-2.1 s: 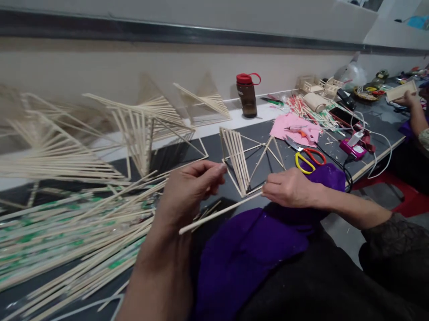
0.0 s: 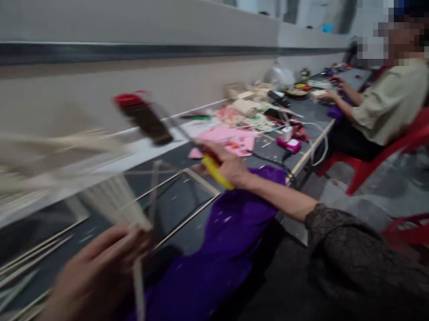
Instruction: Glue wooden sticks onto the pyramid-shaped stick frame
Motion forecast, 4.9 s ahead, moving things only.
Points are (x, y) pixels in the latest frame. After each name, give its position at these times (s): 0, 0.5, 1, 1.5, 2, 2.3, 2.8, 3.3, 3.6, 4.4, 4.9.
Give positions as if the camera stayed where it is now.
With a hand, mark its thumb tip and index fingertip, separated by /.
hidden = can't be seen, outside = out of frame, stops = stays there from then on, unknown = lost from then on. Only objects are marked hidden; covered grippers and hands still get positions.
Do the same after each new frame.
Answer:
scissors with yellow and red handles: (204, 159) (199, 145) (190, 164) (200, 168) (177, 219) (177, 224) (172, 228) (174, 229) (174, 230) (179, 228) (180, 224)
right hand: (198, 165)/(196, 139) (192, 153)/(186, 133) (172, 182)/(165, 152) (173, 193)/(166, 163) (167, 245)/(151, 214) (168, 251)/(151, 218) (166, 261)/(148, 222) (171, 266)/(139, 226) (171, 268)/(138, 228) (187, 232)/(157, 225) (188, 229)/(158, 220)

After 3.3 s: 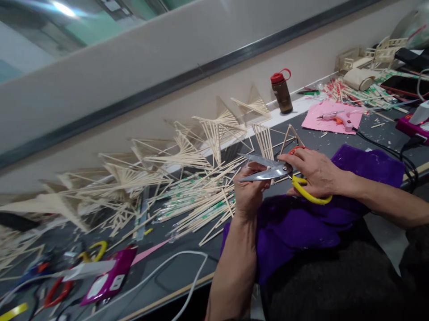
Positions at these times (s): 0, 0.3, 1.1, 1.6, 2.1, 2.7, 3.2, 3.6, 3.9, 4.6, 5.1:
scissors with yellow and red handles: (290, 172) (290, 173) (291, 173) (292, 170) (290, 171) (290, 171) (291, 171) (292, 170) (293, 165) (322, 139) (326, 140)
left hand: (271, 173)/(262, 175) (271, 174)/(262, 175) (274, 171)/(264, 178) (273, 167)/(268, 174) (270, 168)/(267, 173) (270, 170)/(270, 170) (270, 167)/(270, 169) (272, 165)/(271, 171) (273, 165)/(272, 166) (284, 167)/(288, 169) (282, 166)/(286, 169)
right hand: (287, 195)/(278, 160) (287, 196)/(277, 161) (298, 178)/(284, 164) (299, 176)/(284, 161) (287, 188)/(283, 162) (288, 190)/(281, 160) (287, 188)/(282, 167) (297, 178)/(285, 165) (295, 171)/(289, 163) (324, 139)/(325, 125) (325, 135)/(328, 126)

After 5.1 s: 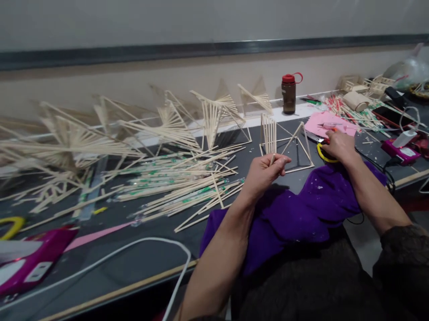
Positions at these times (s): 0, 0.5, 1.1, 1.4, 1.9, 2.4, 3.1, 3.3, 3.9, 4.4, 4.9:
pyramid-shaped stick frame: (283, 145) (283, 145) (283, 145) (279, 141) (277, 139) (277, 139) (278, 139) stops
single wooden stick: hidden (281, 166) (294, 98) (287, 123) (281, 137) (280, 142) (277, 141) (276, 142) (274, 142) stops
left hand: (289, 159)/(291, 163) (292, 171)/(291, 182) (259, 143)/(256, 141) (272, 151)/(270, 152) (274, 160)/(275, 156) (275, 162)/(275, 158) stops
right hand: (324, 142)/(327, 136) (284, 168)/(278, 167) (304, 77)/(300, 76) (290, 100)/(288, 100) (279, 116)/(279, 117) (277, 121)/(277, 122) (275, 121)/(274, 122) (276, 122)/(274, 122) stops

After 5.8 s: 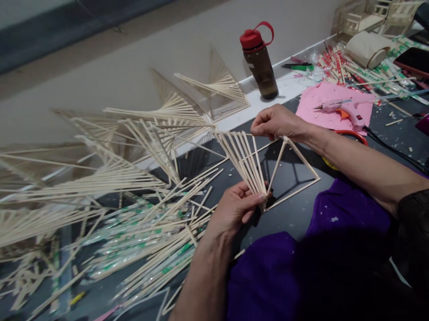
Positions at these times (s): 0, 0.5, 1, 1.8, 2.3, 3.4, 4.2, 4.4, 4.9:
pyramid-shaped stick frame: (265, 168) (265, 167) (265, 167) (267, 166) (265, 170) (265, 172) (257, 173) stops
single wooden stick: (259, 164) (256, 163) (257, 163) (259, 162) (254, 165) (251, 169) (246, 170) (245, 173) (246, 175)
pink hot glue gun: (342, 108) (342, 108) (342, 108) (342, 108) (342, 108) (342, 108) (342, 108) (342, 108) (342, 98)
left hand: (270, 197)/(265, 191) (269, 197)/(267, 187) (271, 196)/(266, 188) (271, 196)/(268, 185) (259, 206)/(260, 193) (261, 167)/(259, 166) (256, 170)/(250, 167) (255, 171)/(250, 170) (255, 172)/(250, 171)
right hand: (254, 133)/(253, 133) (249, 133)/(247, 134) (249, 133)/(248, 134) (250, 133)/(250, 134) (251, 137)/(253, 136) (250, 137)/(251, 137) (260, 124)/(258, 125) (326, 91)/(327, 96) (348, 110)/(352, 114)

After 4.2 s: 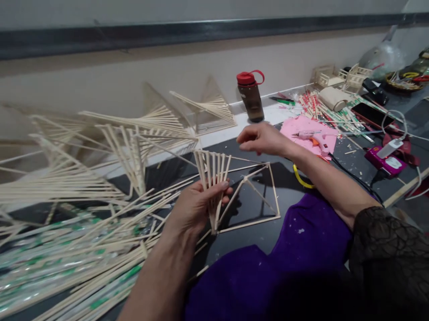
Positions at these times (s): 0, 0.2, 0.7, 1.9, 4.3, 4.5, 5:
pink hot glue gun: (313, 137) (313, 137) (313, 131) (262, 144) (255, 150) stops
left hand: (232, 185)/(227, 183) (232, 187)/(227, 185) (232, 187)/(227, 186) (232, 194)/(226, 190) stops
right hand: (242, 146)/(240, 146) (298, 126)/(299, 129) (317, 140)/(321, 143) (258, 159)/(262, 150) (255, 168)/(256, 152) (256, 166)/(258, 155) (257, 165)/(259, 154)

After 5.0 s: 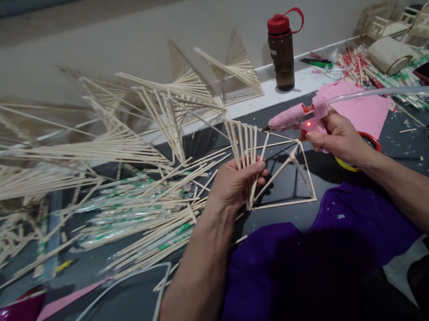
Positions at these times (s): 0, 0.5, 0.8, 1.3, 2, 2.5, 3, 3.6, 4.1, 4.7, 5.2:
pink hot glue gun: (304, 114) (309, 105) (312, 99) (348, 84) (351, 87) (342, 93) (343, 98) (345, 104) stops

